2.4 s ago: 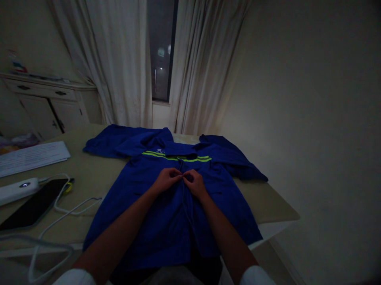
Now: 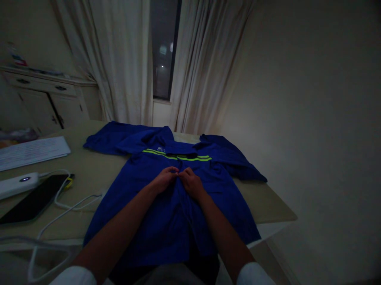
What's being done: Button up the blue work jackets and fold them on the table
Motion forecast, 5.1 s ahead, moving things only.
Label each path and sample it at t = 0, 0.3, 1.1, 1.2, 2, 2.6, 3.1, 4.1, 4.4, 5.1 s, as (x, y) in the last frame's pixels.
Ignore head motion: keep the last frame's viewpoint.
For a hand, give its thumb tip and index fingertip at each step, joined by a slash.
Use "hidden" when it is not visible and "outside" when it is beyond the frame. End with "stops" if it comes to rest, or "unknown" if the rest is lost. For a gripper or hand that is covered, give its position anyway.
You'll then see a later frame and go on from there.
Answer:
right hand: (180, 177)/(176, 177) (179, 179)/(182, 175) (183, 171)/(184, 173) (183, 168)/(184, 171) (184, 171)/(185, 167) (184, 171)/(184, 170) (185, 168)/(184, 166) (184, 169)/(182, 168) (184, 169)/(182, 168) (183, 166)/(181, 168)

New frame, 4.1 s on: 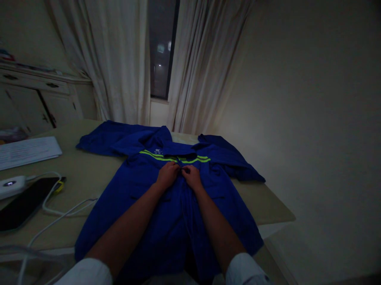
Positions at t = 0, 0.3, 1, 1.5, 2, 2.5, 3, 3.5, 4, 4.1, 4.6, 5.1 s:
left hand: (178, 169)/(181, 170) (178, 168)/(180, 170) (177, 168)/(179, 168) (178, 168)/(180, 168) (177, 168)/(179, 166) (177, 170)/(179, 167) (177, 169)/(178, 168) (179, 169)/(178, 166) (180, 169)/(179, 165) (180, 170)/(178, 165) (180, 170)/(175, 165) (180, 166)/(173, 164)

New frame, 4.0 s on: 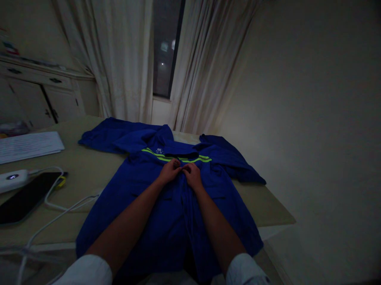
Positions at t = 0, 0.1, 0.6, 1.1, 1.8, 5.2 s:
blue work jacket with yellow-green stripes: (176, 200) (176, 201) (176, 200) (176, 201) (176, 201) (172, 192)
right hand: (183, 169)/(182, 170) (182, 169)/(182, 170) (182, 170)/(182, 168) (182, 168)/(179, 170) (181, 170)/(181, 169) (171, 164)/(171, 160)

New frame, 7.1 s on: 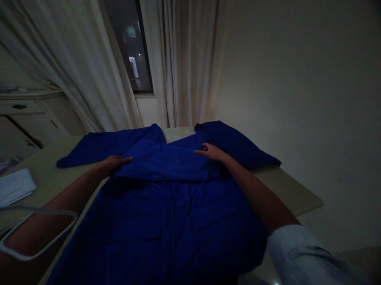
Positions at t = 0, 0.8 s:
right hand: (196, 157)/(200, 147) (200, 142)/(205, 128)

